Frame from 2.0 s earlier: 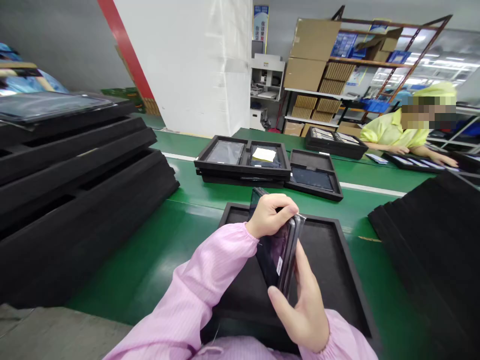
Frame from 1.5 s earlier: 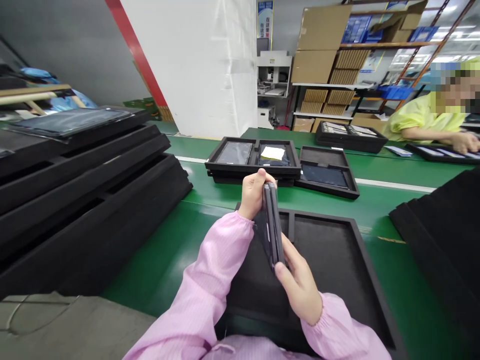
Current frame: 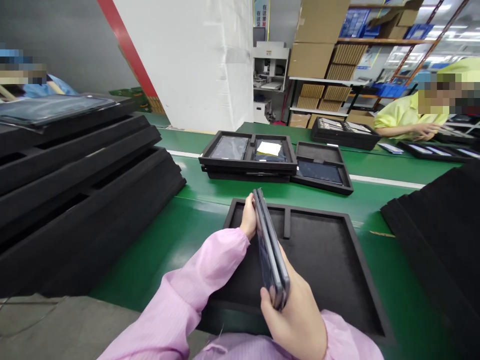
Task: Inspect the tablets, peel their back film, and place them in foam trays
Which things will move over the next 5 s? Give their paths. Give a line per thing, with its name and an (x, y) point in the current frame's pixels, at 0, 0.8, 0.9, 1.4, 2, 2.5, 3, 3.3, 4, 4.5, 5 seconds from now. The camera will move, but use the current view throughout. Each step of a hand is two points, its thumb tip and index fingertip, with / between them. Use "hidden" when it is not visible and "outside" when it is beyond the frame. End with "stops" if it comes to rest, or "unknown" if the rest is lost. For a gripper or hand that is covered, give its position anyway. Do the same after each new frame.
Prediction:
grey tablet: (273, 246) (288, 230) (288, 230) (294, 229) (313, 269) (308, 272) (302, 274) (291, 269) (253, 223) stops
grey tablet: (265, 250) (275, 232) (276, 232) (280, 232) (295, 270) (293, 271) (289, 271) (278, 266) hidden hidden hidden
clear back film: hidden hidden hidden hidden hidden hidden hidden hidden (255, 223) (210, 257) (257, 225)
right hand: (267, 287)/(272, 236) (284, 275)/(285, 236) (285, 275)/(285, 237) (289, 275)/(286, 240) (315, 241)/(299, 214) (310, 246)/(301, 215) (302, 234)/(293, 216) (297, 218)/(286, 207) (275, 218)/(280, 219) (195, 298)/(198, 309) (275, 227)/(285, 220)

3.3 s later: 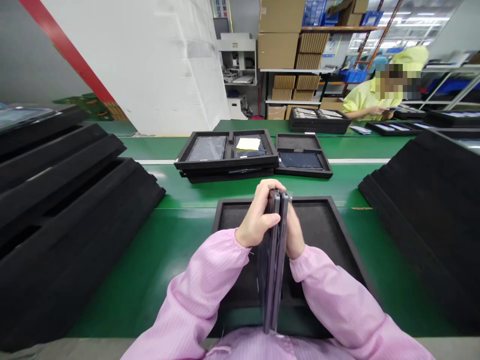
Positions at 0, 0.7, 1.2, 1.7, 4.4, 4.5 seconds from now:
grey tablet: (281, 258) (240, 221) (240, 217) (241, 220) (287, 229) (287, 229)
grey tablet: (269, 258) hidden hidden hidden (238, 230) (236, 232)
clear back film: hidden (244, 221) (200, 264) (246, 223) hidden hidden
left hand: (281, 211)/(281, 192) (236, 244)/(238, 229) (234, 245)/(237, 233) (232, 247)/(236, 234) (221, 241)/(233, 233) (220, 242)/(232, 233)
right hand: (282, 208)/(271, 200) (262, 212)/(267, 212) (188, 309)/(195, 319) (263, 221)/(272, 213) unknown

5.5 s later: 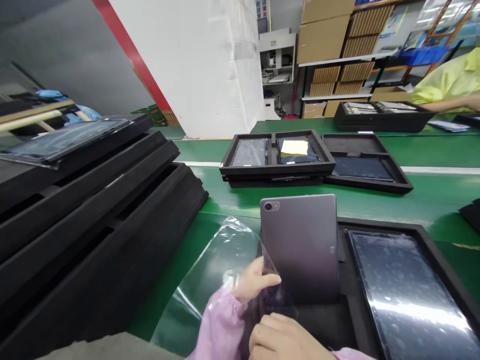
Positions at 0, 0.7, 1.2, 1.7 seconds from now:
grey tablet: (301, 248) (297, 268) (354, 282) (290, 269)
clear back film: (221, 290) (302, 273) hidden hidden
left hand: (284, 281)/(285, 262) (277, 283)/(280, 264) (280, 267)/(289, 250) (272, 250)/(276, 238)
right hand: outside (330, 271)/(323, 251) (372, 273)/(360, 274) (412, 299)/(386, 275)

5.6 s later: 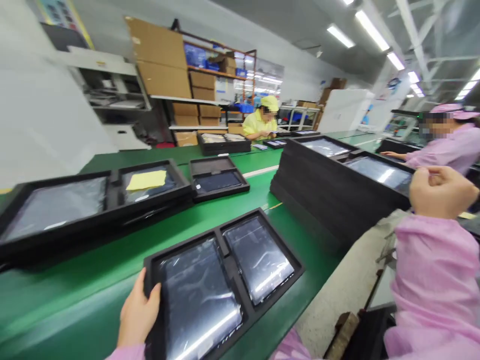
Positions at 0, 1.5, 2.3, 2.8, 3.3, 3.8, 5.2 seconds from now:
clear screen film: (199, 298) (183, 302) (197, 288) stops
clear screen film: (258, 256) (258, 256) (258, 256) (258, 256) (258, 256) (258, 256) (248, 255)
left hand: (154, 278)/(143, 269) (172, 317)/(142, 286) (168, 313)/(144, 288) (231, 267)/(235, 251) (247, 257)/(258, 254) (284, 265)/(292, 268) (245, 292)/(252, 297)
right hand: (417, 174)/(409, 175) (163, 260)/(161, 253) (254, 213)/(251, 214) (259, 219)/(252, 221) (272, 219)/(264, 219) (270, 219)/(264, 219) (284, 239)/(280, 235)

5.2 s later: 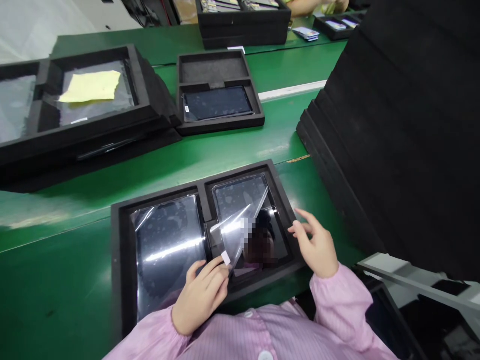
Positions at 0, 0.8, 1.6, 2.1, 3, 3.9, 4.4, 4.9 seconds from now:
grey tablet: (169, 255) (169, 255) (169, 255) (182, 254) hidden outside outside outside
grey tablet: (251, 225) (251, 225) (253, 226) (255, 229) (171, 264) (74, 337) (89, 325) (89, 350)
clear screen film: (169, 255) (169, 255) (169, 255) (183, 254) hidden hidden hidden hidden
clear screen film: (240, 222) (143, 298) (258, 221) (262, 219) (184, 253) hidden hidden hidden
left hand: (222, 272)/(230, 277) (225, 280)/(236, 274) (213, 265)/(216, 246) (164, 267)/(143, 253) (149, 273)/(164, 264) unknown
right hand: (293, 223)/(289, 211) (231, 331)/(215, 352) (270, 237)/(277, 212) (274, 226)/(285, 202) (185, 260)/(198, 246) outside/(79, 331) (14, 359)/(52, 281) (84, 326)/(82, 293)

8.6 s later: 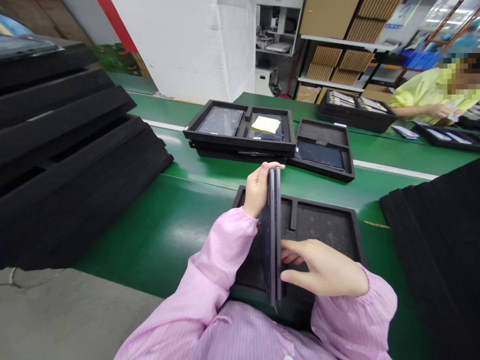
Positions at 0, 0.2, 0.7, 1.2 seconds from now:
grey tablet: (270, 235) (272, 240) (281, 250) (275, 226)
grey tablet: (278, 235) (280, 240) (290, 250) (286, 222)
left hand: (267, 159)/(283, 169) (268, 161)/(286, 174) (270, 178)/(284, 181) (252, 159)/(267, 181)
right hand: (283, 271)/(277, 265) (277, 263)/(275, 259) (274, 246)/(270, 226) unknown

